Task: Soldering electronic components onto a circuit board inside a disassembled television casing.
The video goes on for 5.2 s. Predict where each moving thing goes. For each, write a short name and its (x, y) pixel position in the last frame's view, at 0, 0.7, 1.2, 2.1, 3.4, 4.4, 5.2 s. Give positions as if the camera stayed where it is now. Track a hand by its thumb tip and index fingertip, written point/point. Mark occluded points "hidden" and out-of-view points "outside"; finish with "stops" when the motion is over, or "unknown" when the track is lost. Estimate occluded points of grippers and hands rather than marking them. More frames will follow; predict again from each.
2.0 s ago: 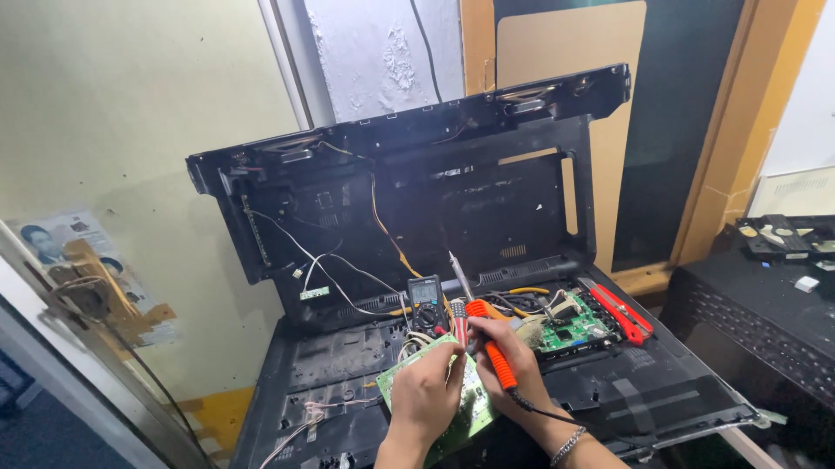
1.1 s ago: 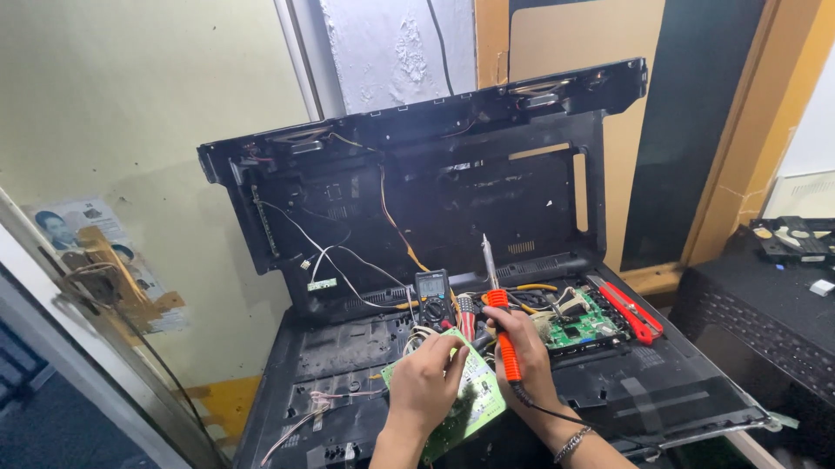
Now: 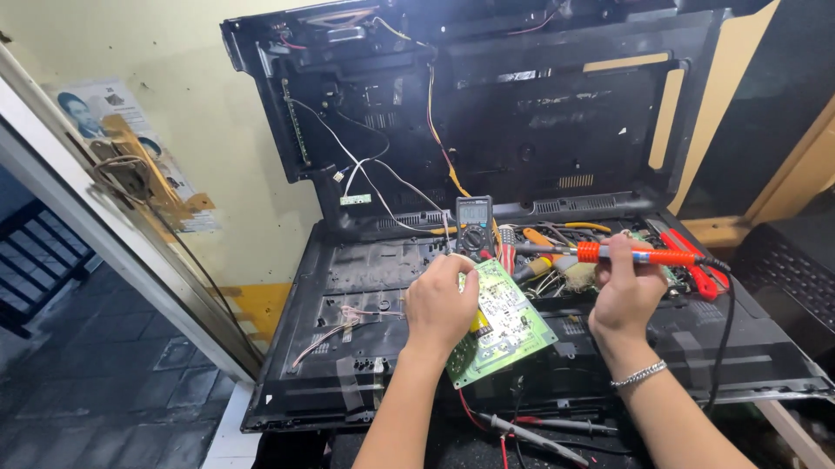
left hand: (473, 275)/(473, 277) (480, 283)/(479, 284) stops
right hand: (618, 234)/(607, 244) (613, 246)/(614, 260) stops

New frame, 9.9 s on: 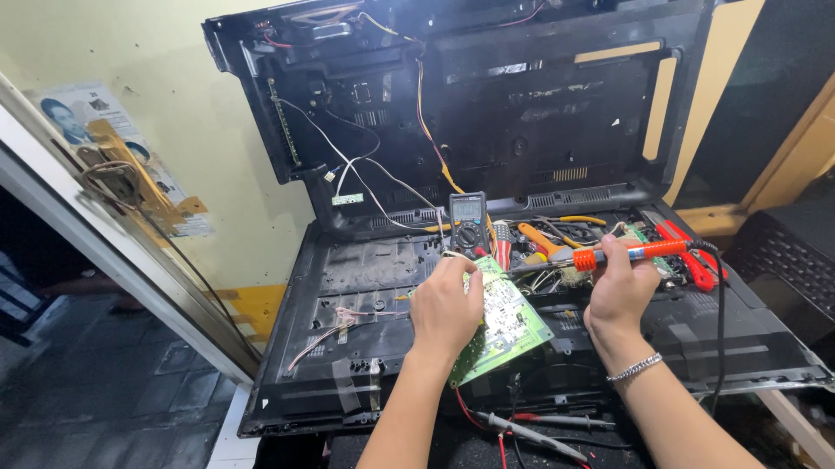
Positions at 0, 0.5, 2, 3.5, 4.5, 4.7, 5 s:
right hand: (608, 238)/(607, 251) (608, 239)/(606, 251) (596, 236)/(594, 247) (586, 243)/(584, 251) stops

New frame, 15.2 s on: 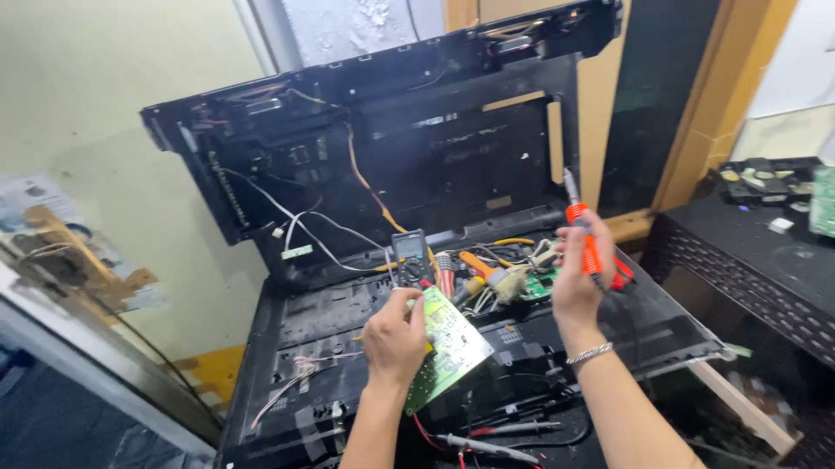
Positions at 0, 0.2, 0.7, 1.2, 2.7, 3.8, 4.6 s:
orange soldering iron: (584, 229) (490, 256) (455, 284) (464, 289) (524, 277) stops
left hand: (419, 302)/(421, 300) (434, 309)/(436, 304) (437, 311)/(435, 304) (440, 311)/(439, 311) (419, 318)/(417, 320) stops
right hand: (577, 231)/(581, 217) (481, 271)/(479, 248) (451, 304)/(444, 285) (456, 298)/(452, 283) (534, 254)/(522, 269) (529, 260)/(523, 274) (530, 260)/(525, 272)

